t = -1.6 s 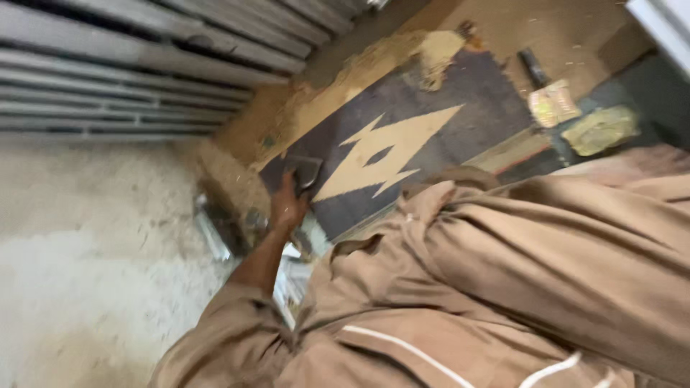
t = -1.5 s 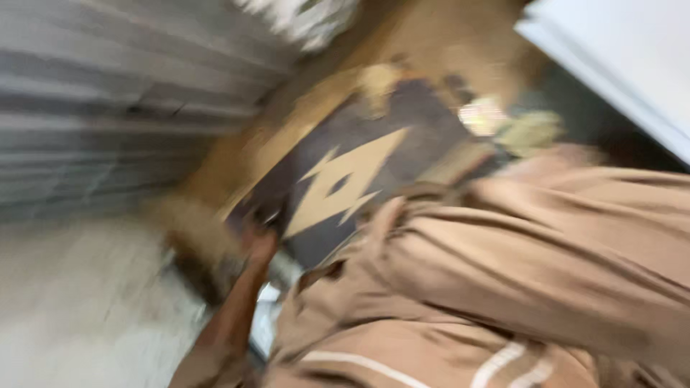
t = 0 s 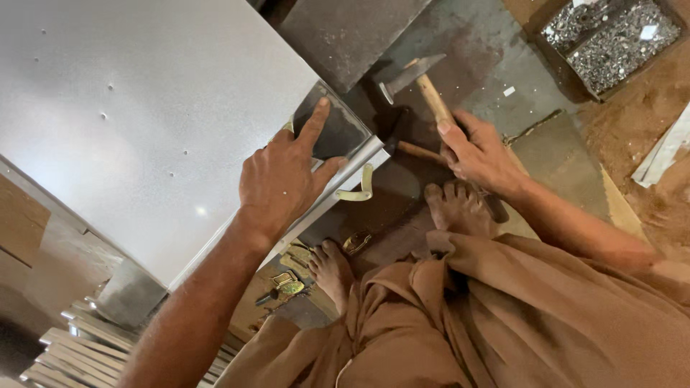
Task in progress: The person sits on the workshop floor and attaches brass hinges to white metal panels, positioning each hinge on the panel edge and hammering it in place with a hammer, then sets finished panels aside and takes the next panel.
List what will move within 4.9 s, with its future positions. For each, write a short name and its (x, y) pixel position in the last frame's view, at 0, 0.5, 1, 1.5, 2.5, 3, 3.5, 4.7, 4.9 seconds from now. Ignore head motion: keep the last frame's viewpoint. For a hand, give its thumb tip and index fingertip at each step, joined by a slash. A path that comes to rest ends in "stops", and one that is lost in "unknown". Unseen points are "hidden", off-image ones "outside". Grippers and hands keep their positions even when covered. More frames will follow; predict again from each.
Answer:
dark metal block: (332, 127) (331, 129) (331, 136) (304, 116) (260, 91) outside outside (282, 304) (286, 313)
wooden-handled hammer: (442, 116) (429, 128) (425, 139) (419, 107) (464, 91) (342, 4) outside (583, 144) (546, 128)
left hand: (344, 166)/(324, 99) (341, 168)/(317, 104) (341, 173)/(319, 107) (318, 155)/(285, 84) (283, 129)/(241, 56) (253, 46)/outside outside (291, 316)/(275, 289) (274, 286)/(251, 268)
right hand: (440, 129)/(439, 137) (427, 143)/(431, 142) (421, 155)/(427, 146) (414, 113)/(411, 117) (453, 88)/(444, 92) outside outside (528, 101)/(546, 86) (462, 138)/(469, 134)

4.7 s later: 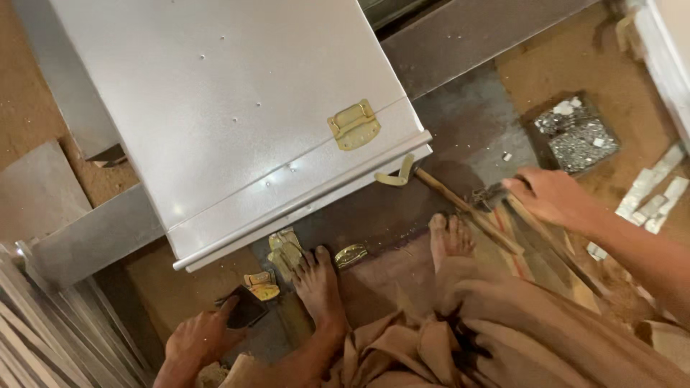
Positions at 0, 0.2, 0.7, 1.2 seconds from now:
wooden-handled hammer: (541, 232) (516, 213) stops
white metal box with brass hinge: (243, 108) (243, 108) (253, 94) (287, 78)
left hand: (245, 329)/(236, 297) (239, 291)/(224, 265) (250, 215)/(236, 207) (246, 181)/(217, 144)
right hand: (507, 185)/(519, 182) (457, 194)/(460, 197) (391, 186)/(394, 179) (351, 122)/(356, 101)

